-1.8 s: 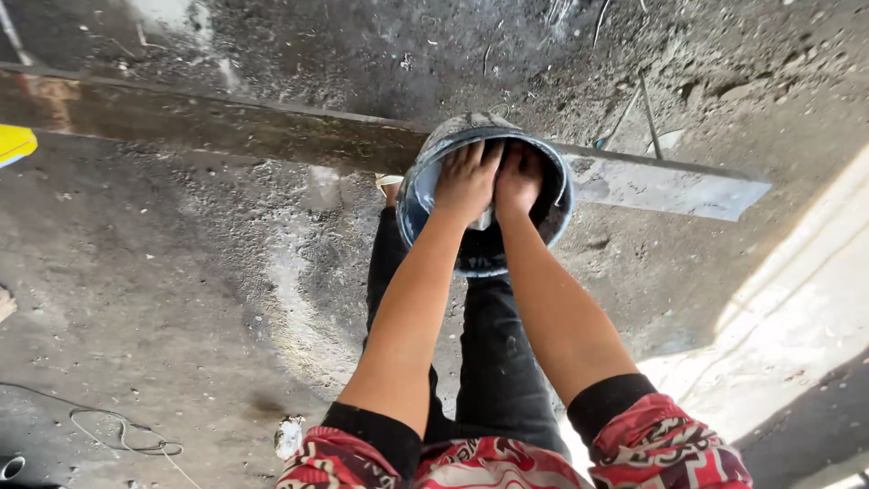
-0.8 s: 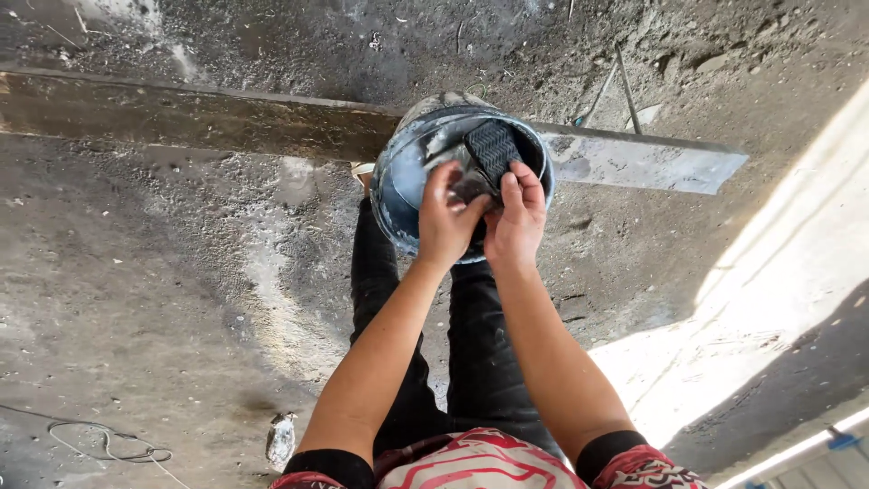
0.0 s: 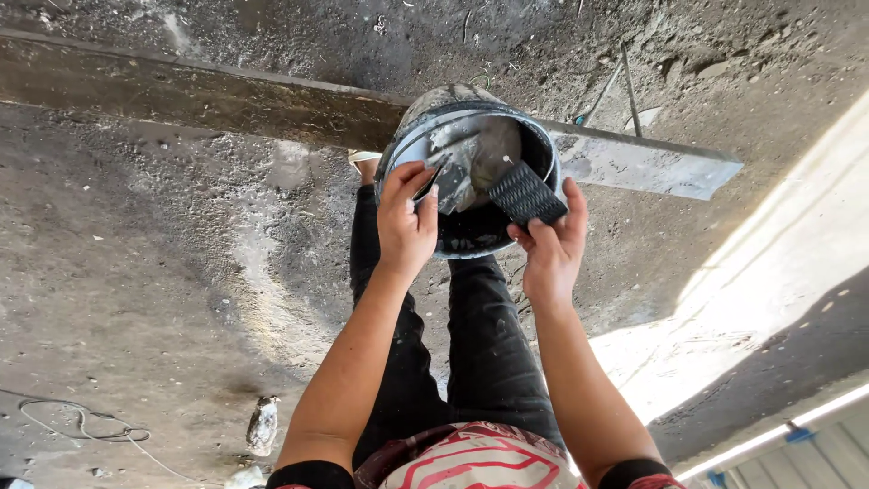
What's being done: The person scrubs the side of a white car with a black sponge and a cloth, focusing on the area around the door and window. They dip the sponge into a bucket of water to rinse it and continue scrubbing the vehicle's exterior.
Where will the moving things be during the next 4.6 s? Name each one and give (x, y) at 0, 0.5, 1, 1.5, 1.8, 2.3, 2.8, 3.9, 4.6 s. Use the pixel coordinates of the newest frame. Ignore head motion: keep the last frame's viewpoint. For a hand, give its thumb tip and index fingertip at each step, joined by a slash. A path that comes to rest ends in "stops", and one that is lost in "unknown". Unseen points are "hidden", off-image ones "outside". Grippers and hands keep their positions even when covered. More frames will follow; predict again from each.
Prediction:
black textured sanding sponge block: (527, 196) (482, 225) (475, 252) (486, 257) (521, 232) (465, 246) (465, 251) (479, 256) (486, 256)
folded dark sandpaper sheet: (437, 182) (451, 178) (466, 186) (472, 188) (450, 200) (453, 197) (453, 218) (459, 229) (465, 230)
left hand: (436, 185)/(431, 168) (432, 167)/(442, 164) (454, 173)/(445, 165) (457, 194)/(469, 177) (399, 172)/(427, 165) (441, 194)/(455, 196) (436, 201)/(448, 217) (448, 212)/(465, 203) (447, 247)/(443, 241)
right hand: (533, 218)/(562, 181) (512, 218)/(499, 188) (490, 193)/(486, 196) (495, 199)/(491, 197) (541, 177)/(539, 173) (470, 196)/(472, 168) (471, 208)/(474, 201) (476, 199)/(477, 180) (487, 202)/(486, 196)

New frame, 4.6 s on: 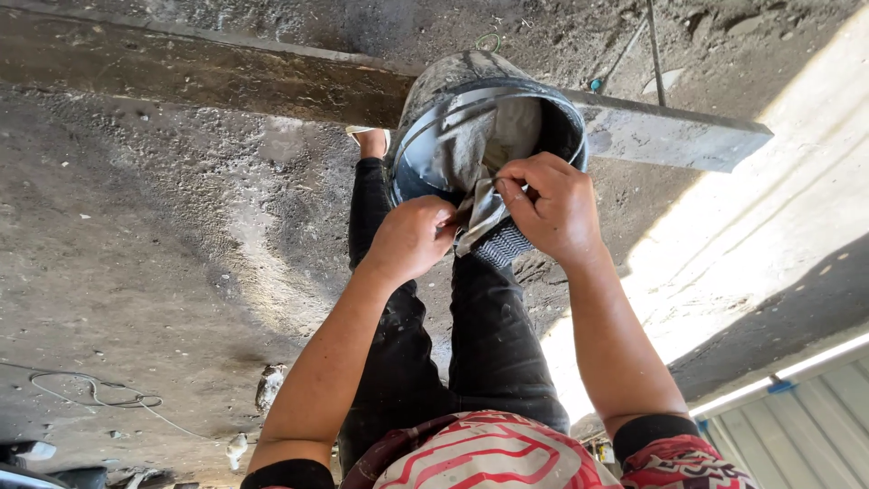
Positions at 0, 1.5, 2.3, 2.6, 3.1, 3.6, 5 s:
black textured sanding sponge block: (502, 242) (482, 186) (478, 207) (460, 185) hidden hidden (517, 130)
folded dark sandpaper sheet: (479, 212) (480, 176) (496, 199) (460, 182) hidden hidden (517, 130)
left hand: (459, 229)/(455, 222) (482, 213)/(485, 187) (463, 208)/(469, 198) (462, 197)/(465, 188) (485, 115)/(477, 88) (467, 175)/(460, 167) (454, 168)/(449, 162)
right hand: (505, 183)/(505, 176) (497, 178)/(508, 172) (503, 219)/(517, 168) (470, 230)/(496, 168) (491, 108)/(538, 88) (512, 109)/(523, 108) (501, 125)/(526, 120)

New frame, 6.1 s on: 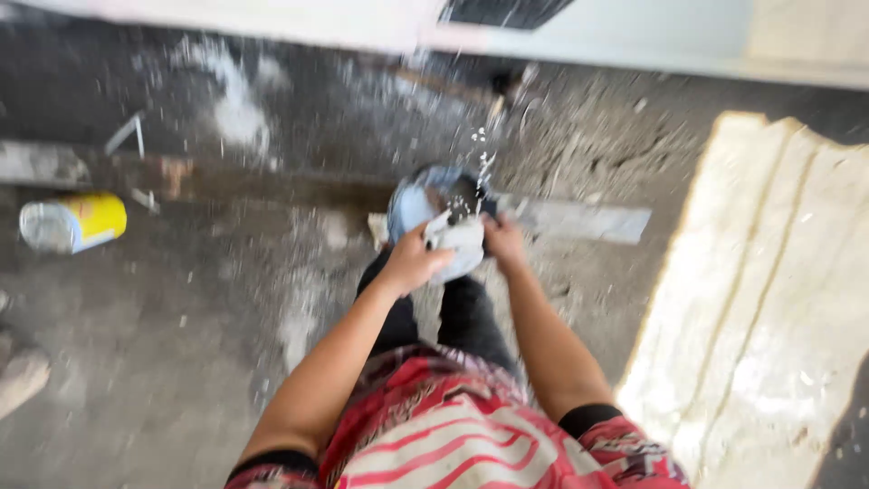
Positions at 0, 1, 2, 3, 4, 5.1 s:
black textured sanding sponge block: (487, 206) (524, 189) hidden hidden hidden hidden
folded dark sandpaper sheet: (487, 206) (525, 186) hidden hidden hidden hidden
light gray cloth: (455, 244) outside hidden hidden hidden hidden
right hand: (479, 226)/(479, 222) (525, 179)/(525, 157) unknown

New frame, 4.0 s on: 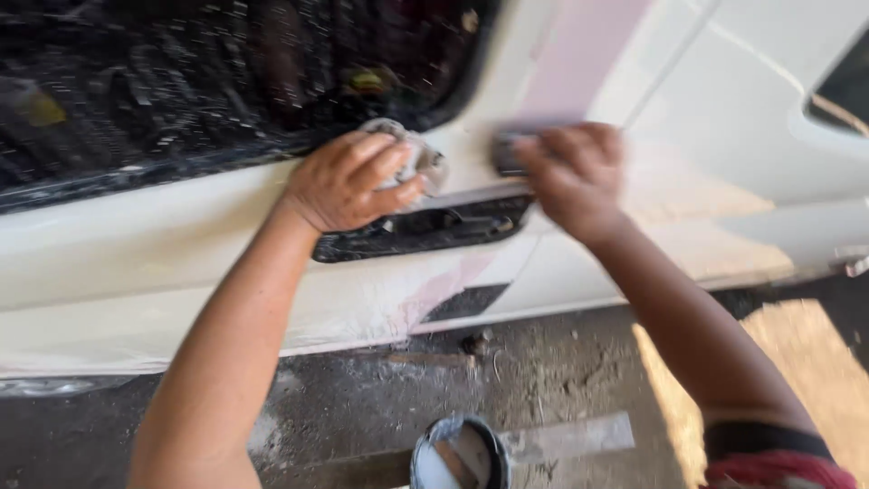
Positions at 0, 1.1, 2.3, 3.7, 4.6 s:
black textured sanding sponge block: (519, 152) (499, 167) (520, 157) (540, 150) (545, 150)
folded dark sandpaper sheet: (516, 152) (495, 167) (518, 155) (537, 148) (542, 148)
light gray cloth: (405, 156) (392, 162) (387, 161) (386, 158) (394, 156)
left hand: (403, 188)/(417, 178) (390, 185)/(406, 175) (386, 188)/(398, 176) (389, 182)/(400, 168) (388, 180)/(406, 168)
right hand: (525, 156)/(519, 142) (521, 176)/(514, 149) (537, 168)/(517, 168) (545, 161)/(527, 158) (545, 149)/(533, 146)

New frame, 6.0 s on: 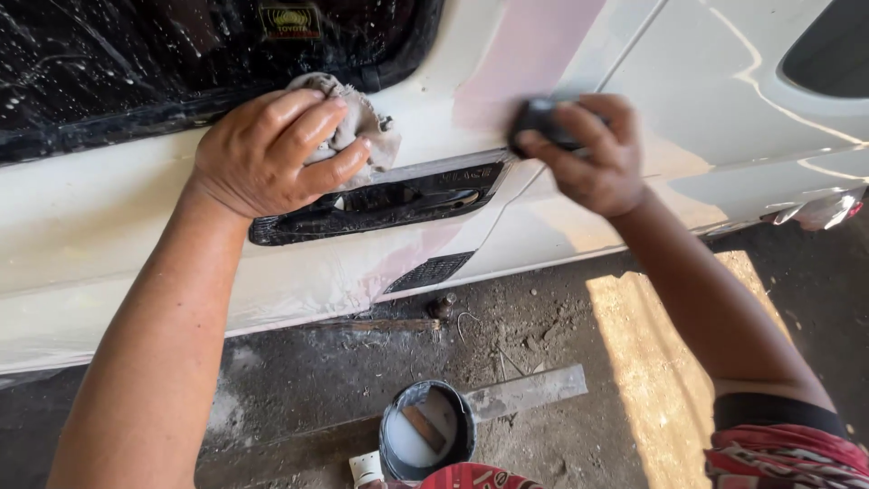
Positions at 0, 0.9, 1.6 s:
black textured sanding sponge block: (542, 125) (473, 99) (458, 89)
folded dark sandpaper sheet: (539, 122) (471, 97) (458, 86)
left hand: (347, 155)/(369, 142) (361, 157)/(375, 144) (366, 151)/(381, 140)
right hand: (526, 146)/(513, 146) (481, 113)/(470, 111) (471, 94)/(457, 74)

